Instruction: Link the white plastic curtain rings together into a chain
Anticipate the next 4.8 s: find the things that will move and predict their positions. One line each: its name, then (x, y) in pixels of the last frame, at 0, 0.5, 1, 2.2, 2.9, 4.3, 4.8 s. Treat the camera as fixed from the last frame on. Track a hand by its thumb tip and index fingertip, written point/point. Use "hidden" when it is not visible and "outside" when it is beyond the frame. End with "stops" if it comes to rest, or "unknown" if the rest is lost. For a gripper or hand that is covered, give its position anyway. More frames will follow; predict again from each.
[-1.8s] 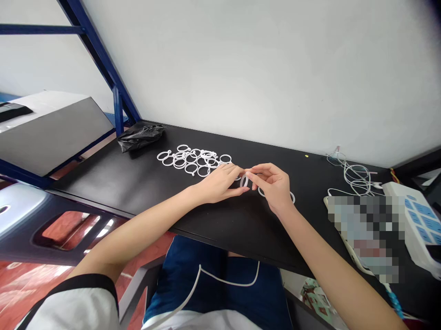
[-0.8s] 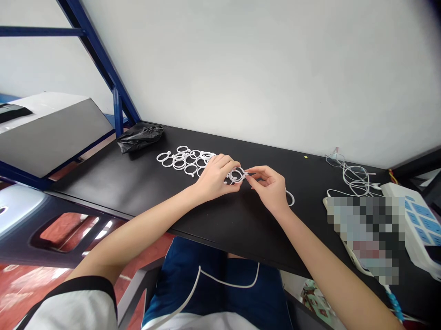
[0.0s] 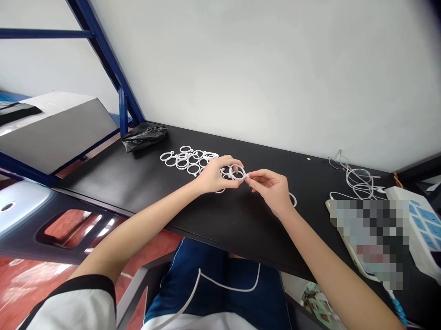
white plastic curtain ring: (266, 192) (266, 192) (266, 192) (266, 192) (266, 192) (249, 185) (245, 181)
left hand: (241, 180)/(243, 170) (244, 181)/(244, 171) (250, 186)/(251, 165) (252, 191)/(250, 169) (232, 171)/(231, 159) (252, 193)/(250, 179) (248, 188)/(244, 176)
right hand: (245, 180)/(248, 177) (248, 180)/(247, 178) (258, 182)/(256, 173) (259, 184)/(258, 177) (277, 179)/(268, 176) (243, 181)/(243, 188) (255, 179)/(252, 181)

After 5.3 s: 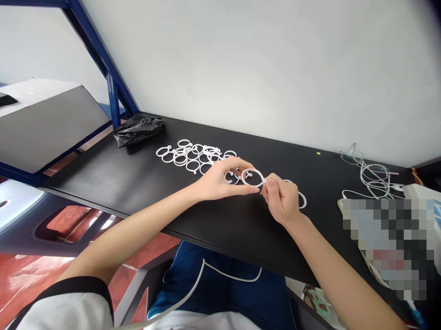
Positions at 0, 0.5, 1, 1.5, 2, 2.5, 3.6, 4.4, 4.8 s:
white plastic curtain ring: (288, 187) (288, 187) (288, 187) (288, 187) (288, 187) (288, 187) hidden (277, 185) (267, 183)
left hand: (257, 191)/(256, 175) (255, 188)/(256, 171) (254, 185)/(256, 170) (255, 183)/(260, 171) (256, 183)/(261, 173) (255, 183)/(261, 175) (254, 188)/(255, 169) (239, 176)/(238, 160) (241, 174)/(240, 165)
right hand: (268, 179)/(268, 197) (267, 183)/(256, 190) (265, 185)/(257, 191) (265, 185)/(260, 194) (266, 185)/(263, 198) (264, 186)/(263, 199) (269, 177)/(264, 174) (280, 182)/(275, 178) (272, 179)/(272, 176)

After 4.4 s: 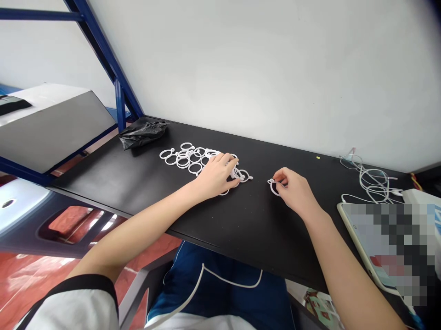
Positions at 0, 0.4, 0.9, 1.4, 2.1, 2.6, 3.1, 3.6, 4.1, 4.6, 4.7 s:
white plastic curtain ring: (276, 188) (267, 186) (263, 176) (255, 186) (245, 181) (244, 177) (244, 177) (249, 173) (247, 176) (249, 183) (248, 181)
left hand: (240, 179)/(238, 163) (241, 177)/(241, 168) (245, 176)/(245, 171) (254, 192)/(258, 177) (252, 187)/(256, 174) (253, 184)/(257, 170) (254, 184)/(256, 172) (256, 189)/(256, 161) (255, 191)/(253, 166) (257, 202)/(258, 172) (257, 200)/(258, 170)
right hand: (280, 185)/(275, 181) (272, 182)/(272, 179) (267, 174)/(266, 163) (259, 180)/(257, 179) (256, 182)/(255, 183) (258, 184)/(256, 182) (258, 184)/(256, 181) (262, 182)/(262, 179) (264, 185)/(260, 183) (268, 199)/(265, 198) (265, 198)/(263, 195)

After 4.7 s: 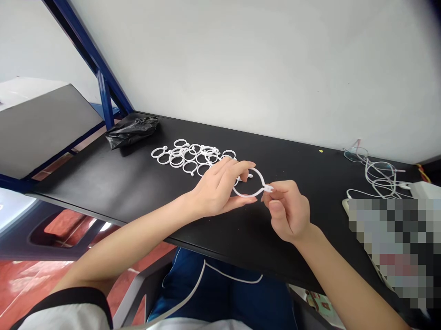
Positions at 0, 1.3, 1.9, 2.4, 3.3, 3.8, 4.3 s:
white plastic curtain ring: hidden hidden hidden hidden hidden (288, 195) (265, 179)
left hand: (259, 205)/(260, 171) (260, 200)/(263, 171) (256, 200)/(263, 175) (256, 198)/(262, 175) (258, 202)/(261, 173) (247, 180)/(245, 171) (243, 176)/(240, 162)
right hand: (268, 201)/(265, 197) (271, 190)/(267, 198) (267, 194)/(264, 199) (267, 193)/(263, 200) (276, 186)/(272, 189) (287, 191)/(280, 186) (270, 175)/(269, 166)

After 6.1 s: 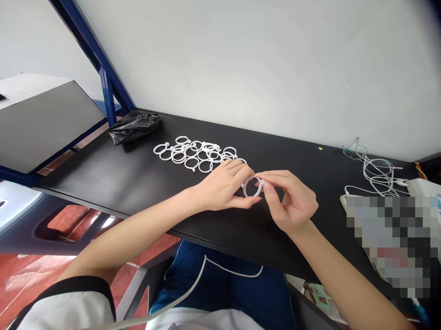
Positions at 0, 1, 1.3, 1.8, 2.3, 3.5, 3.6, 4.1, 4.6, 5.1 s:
white plastic curtain ring: (253, 187) (256, 174) (257, 174) (257, 176) (251, 180) (243, 177) stops
left hand: (265, 202)/(249, 186) (259, 188)/(265, 161) (259, 189)/(266, 161) (258, 188)/(265, 167) (258, 186)/(264, 173) (249, 185)/(253, 176) (249, 184)/(252, 175) (246, 186)/(251, 176) (251, 186)/(255, 170) (259, 198)/(253, 174)
right hand: (265, 186)/(259, 181) (268, 182)/(268, 178) (271, 181)/(271, 178) (270, 172)/(269, 175) (260, 169)/(259, 175) (259, 175)/(256, 173) (256, 179)/(253, 175) (255, 181)/(252, 178) (259, 182)/(256, 176) (258, 184)/(258, 179)

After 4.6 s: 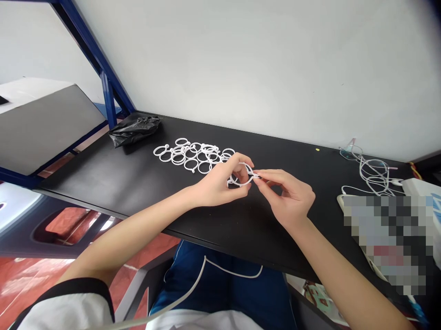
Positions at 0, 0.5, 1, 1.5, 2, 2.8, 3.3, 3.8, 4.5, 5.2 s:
white plastic curtain ring: (242, 174) (241, 176) (238, 180) (237, 181) (237, 181) (237, 182) (238, 181) (238, 181) (239, 170) (240, 171)
left hand: (249, 186)/(253, 170) (258, 197)/(251, 174) (256, 189)/(249, 177) (255, 187)/(248, 179) (255, 187)/(248, 179) (255, 188)/(246, 181) (256, 189)/(247, 180) (256, 191)/(247, 179) (246, 171)/(239, 163) (216, 144)/(210, 136)
right hand: (257, 182)/(255, 176) (256, 184)/(257, 179) (255, 186)/(254, 183) (256, 186)/(255, 187) (256, 185)/(254, 188) (257, 187)/(254, 189) (257, 187)/(255, 190) (257, 188)/(255, 186) (259, 177)/(254, 175) (253, 178)/(251, 173)

